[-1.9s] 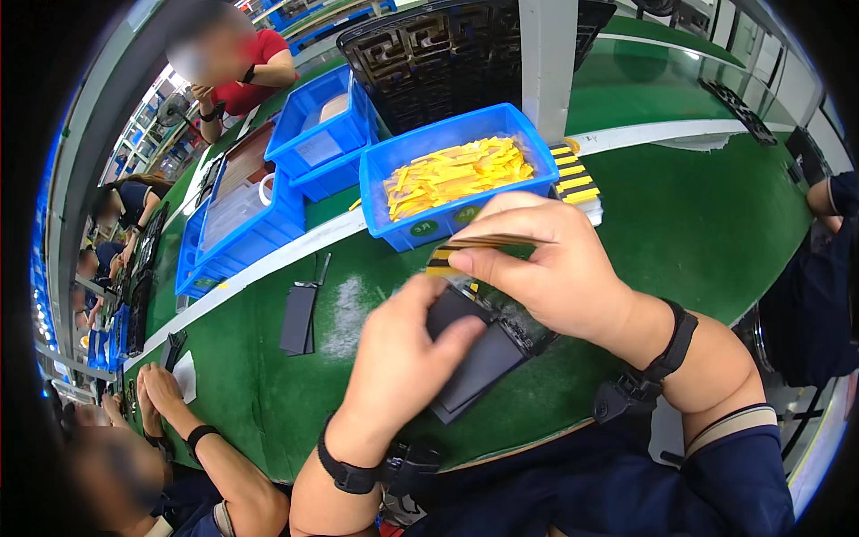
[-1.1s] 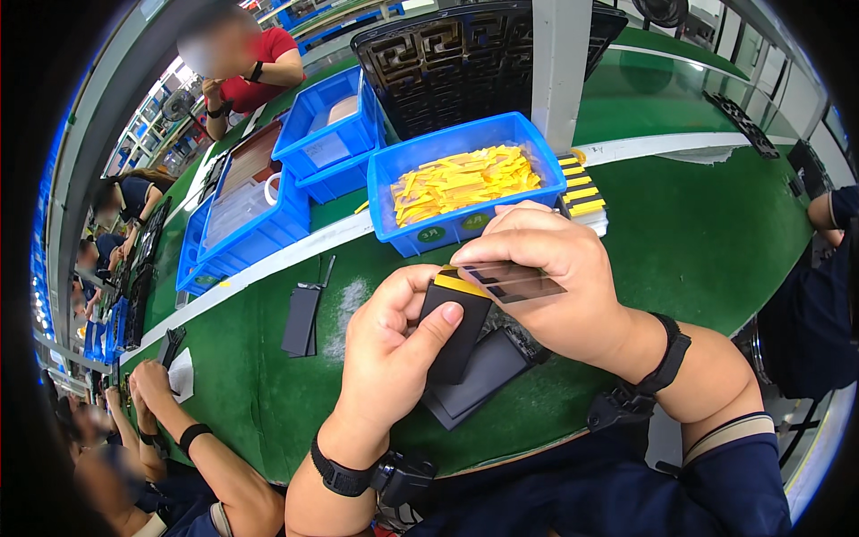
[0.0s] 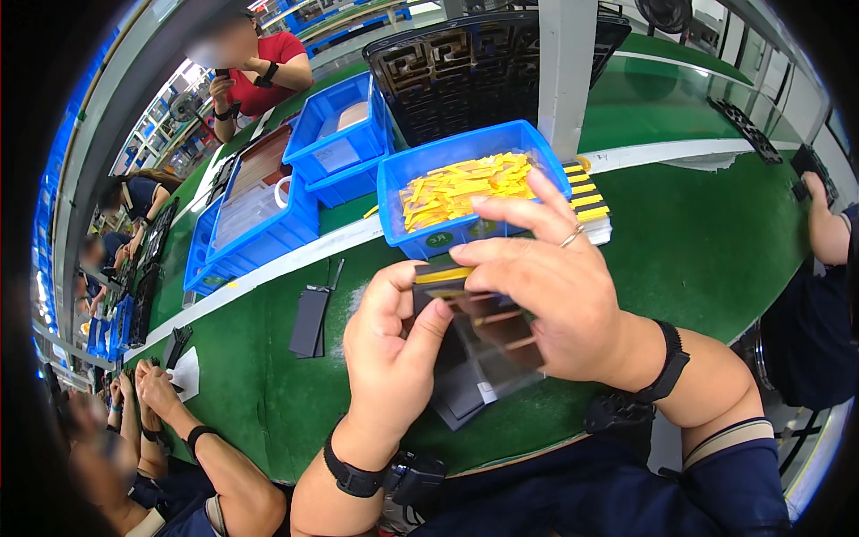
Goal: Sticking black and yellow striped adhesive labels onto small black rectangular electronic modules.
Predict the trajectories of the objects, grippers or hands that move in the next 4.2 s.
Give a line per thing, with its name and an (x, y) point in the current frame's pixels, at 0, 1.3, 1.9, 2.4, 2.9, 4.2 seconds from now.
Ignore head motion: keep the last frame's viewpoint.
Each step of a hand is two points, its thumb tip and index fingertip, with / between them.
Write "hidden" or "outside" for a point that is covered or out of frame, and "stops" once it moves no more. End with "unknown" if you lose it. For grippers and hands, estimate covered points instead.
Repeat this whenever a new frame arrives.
black and yellow striped label sheet: (491, 329) (498, 326) (492, 341) (485, 269) (492, 254) (489, 255)
black rectangular module: (443, 322) (451, 330) (447, 329) (454, 322) (316, 303) (308, 322)
black rectangular module: (464, 389) (464, 389) (464, 389) (464, 389) (464, 389) (484, 347)
left hand: (446, 298)/(433, 264) (451, 313)/(441, 273) (454, 314)/(442, 275) (464, 310)/(447, 277) (311, 280)/(300, 275) (491, 334)/(474, 315)
right hand: (486, 304)/(484, 291) (480, 304)/(470, 272) (476, 304)/(468, 280) (485, 281)/(487, 261) (478, 289)/(482, 274) (480, 267)/(475, 247)

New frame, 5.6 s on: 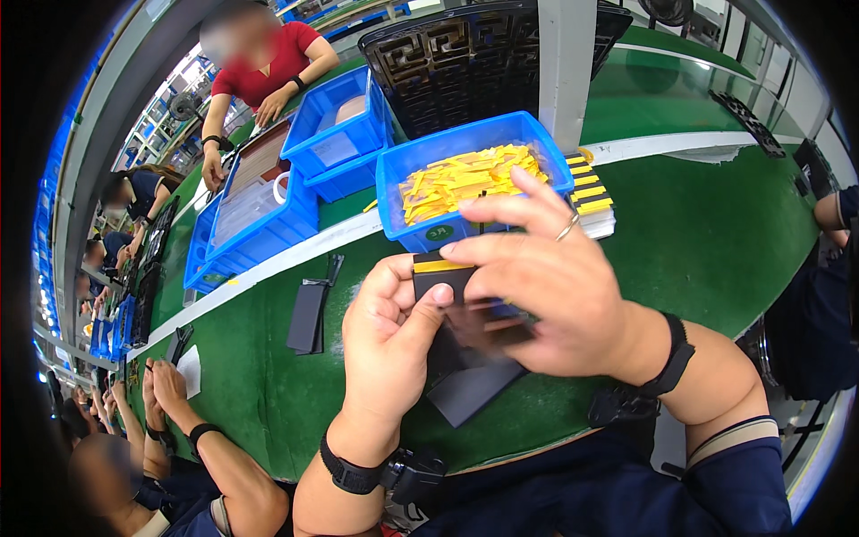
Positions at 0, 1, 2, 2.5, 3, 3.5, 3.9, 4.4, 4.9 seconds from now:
black and yellow striped label sheet: (486, 326) (486, 299) (470, 271) (486, 251) (487, 262) (489, 275) (478, 266) (461, 298) (459, 299)
black rectangular module: (443, 309) (463, 318) (300, 315) stops
black rectangular module: (476, 383) (476, 383) (476, 383) (488, 357) (465, 330) (462, 332) (451, 321) (448, 319) (465, 326)
left hand: (444, 289)/(441, 263) (467, 305)/(452, 270) (450, 302)/(446, 268) (500, 364)/(476, 333) (468, 301)/(466, 285) (468, 301)/(463, 277) (449, 294)/(440, 262) (445, 296)/(435, 260) (463, 300)/(444, 261)
right hand: (482, 304)/(482, 294) (490, 288)/(481, 263) (473, 283)/(470, 263) (476, 267)/(473, 246) (480, 275)/(473, 259) (480, 280)/(479, 268) (489, 269)/(492, 255) (490, 292)/(484, 283) (491, 285)/(479, 269)

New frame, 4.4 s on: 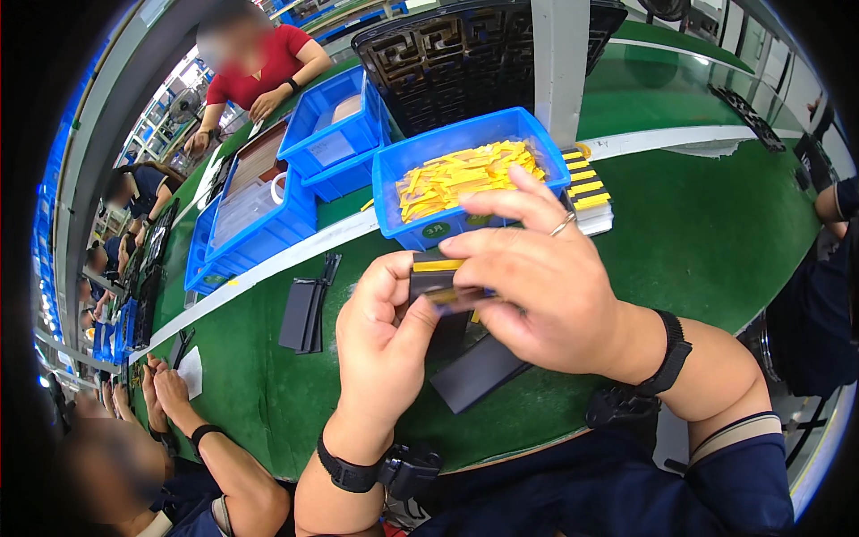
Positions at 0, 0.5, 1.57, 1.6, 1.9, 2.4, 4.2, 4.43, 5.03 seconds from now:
black and yellow striped label sheet: (456, 295) (454, 296) (459, 273) (459, 273) (475, 235) (466, 258) (440, 273) (440, 277) (451, 269)
black rectangular module: (442, 317) (458, 324) (293, 314) (293, 314) (293, 314) (293, 314) (293, 314) (293, 314) hidden
black rectangular module: (476, 372) (476, 372) (476, 372) (476, 372) (476, 372) (471, 323) (453, 317) (461, 324) (293, 312)
left hand: (441, 293)/(431, 258) (458, 297)/(439, 258) (429, 286)/(423, 251) (437, 290)/(432, 255) (408, 289)/(401, 271) (467, 305)/(455, 288) (449, 287)/(434, 252) (450, 290)/(442, 257) (410, 274)/(400, 254)
right hand: (485, 289)/(478, 280) (487, 282)/(473, 266) (473, 294)/(484, 281) (472, 298)/(484, 285) (485, 240)/(484, 225) (478, 262)/(472, 249) (479, 287)/(470, 281) (489, 276)/(472, 264) (478, 281)/(491, 271)

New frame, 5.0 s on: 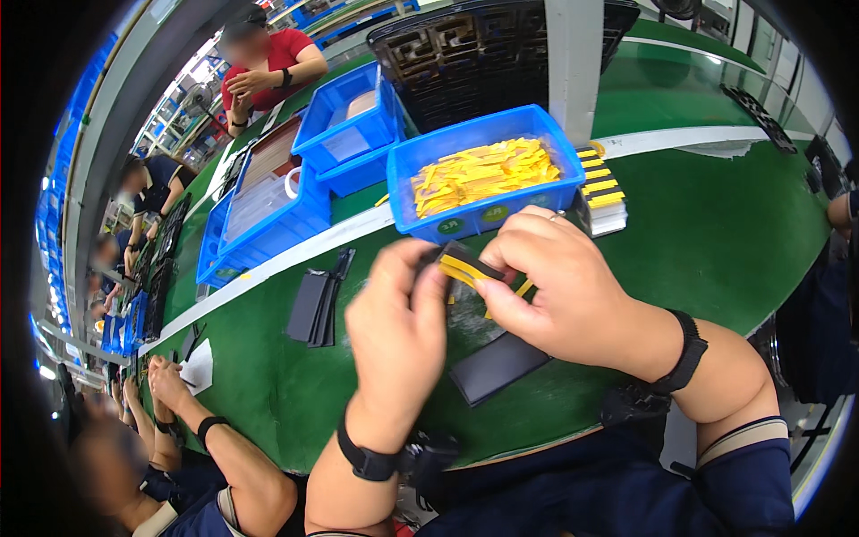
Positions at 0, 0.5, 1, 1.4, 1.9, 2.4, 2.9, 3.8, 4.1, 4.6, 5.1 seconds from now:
black and yellow striped label sheet: (464, 266) (463, 273) (489, 244) (484, 263) (479, 274) (464, 265) (465, 266) (456, 272) (453, 265) (451, 264) (462, 269)
black rectangular module: (498, 367) (498, 367) (498, 367) (493, 323) (476, 321) (463, 317) (466, 313) (456, 309) (470, 317) (478, 318) (471, 313)
left hand: (423, 270)/(413, 250) (441, 281)/(435, 248) (459, 306)/(444, 270) (493, 309)/(483, 292) (473, 292)/(475, 271) (464, 288)/(462, 262) (463, 287)/(459, 266) (459, 288)/(446, 253) (463, 285)/(453, 253) (469, 290)/(455, 253) (467, 293)/(453, 263)
right hand: (491, 279)/(505, 269) (483, 286)/(493, 273) (499, 238)/(493, 227) (494, 255)/(487, 249) (488, 265)/(483, 261) (498, 268)/(500, 254) (492, 268)/(498, 252) (493, 278)/(492, 274) (498, 275)/(493, 262) (494, 273)/(482, 257) (497, 268)/(497, 258)

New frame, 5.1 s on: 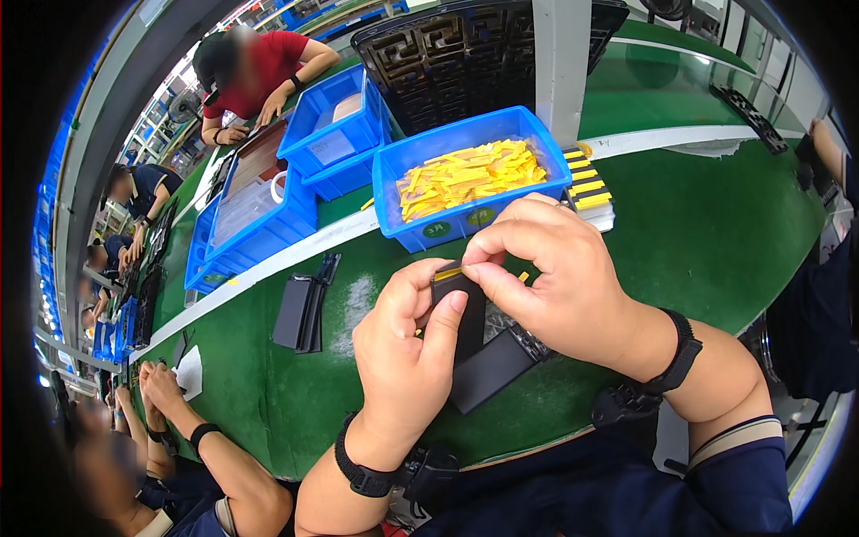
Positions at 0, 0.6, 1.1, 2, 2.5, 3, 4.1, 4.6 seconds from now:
black rectangular module: (459, 315) (311, 303) (292, 308) stops
stack of black modules: hidden hidden hidden (802, 171) (799, 170) (766, 199) (455, 309) (453, 325)
left hand: (455, 296)/(440, 266) (306, 263)/(295, 246) (405, 287)/(397, 271) (288, 317)/(303, 322) (288, 316)/(301, 321) (406, 310)/(405, 303) (443, 334)/(488, 276) (455, 337)/(467, 307)
right hand: (485, 270)/(485, 261) (478, 287)/(487, 282) (491, 247)/(497, 237) (794, 178)/(806, 174) (799, 180)/(803, 175) (760, 231)/(761, 187) (444, 327)/(431, 190) (576, 194)/(579, 203)

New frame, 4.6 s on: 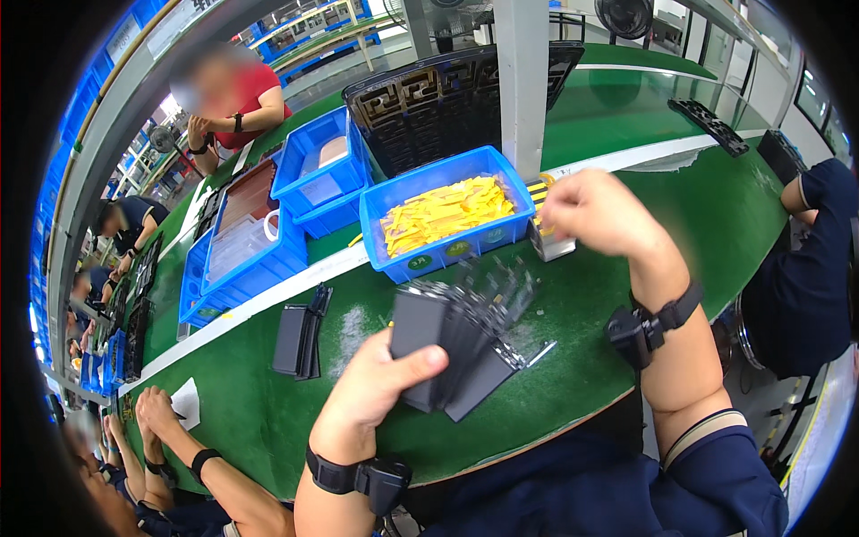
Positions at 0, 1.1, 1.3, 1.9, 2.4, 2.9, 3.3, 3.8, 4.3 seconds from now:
stack of black modules: (443, 342) (479, 384) stops
black and yellow striped label sheet: (544, 204) (470, 243) (460, 252) (492, 232) (483, 280) (495, 305) (494, 312) (464, 349) (495, 341)
black rectangular module: hidden (476, 381) (476, 381) (476, 381) (457, 357) (452, 354) (452, 356) (441, 337) (437, 339)
left hand: (445, 352)/(451, 329) (453, 320)/(426, 284) (431, 307)/(417, 284) (436, 330)/(420, 304) (469, 330)/(456, 307) (460, 326)/(455, 305) (462, 329)/(453, 307) (440, 321)/(437, 296) (440, 322)/(429, 288)
right hand: (541, 223)/(544, 231) (475, 254)/(482, 269) (466, 265)/(476, 280) (479, 249)/(470, 233) (478, 287)/(472, 267) (471, 305)/(462, 286) (468, 314)/(469, 294) (492, 308)/(474, 300) (473, 321)/(477, 317)

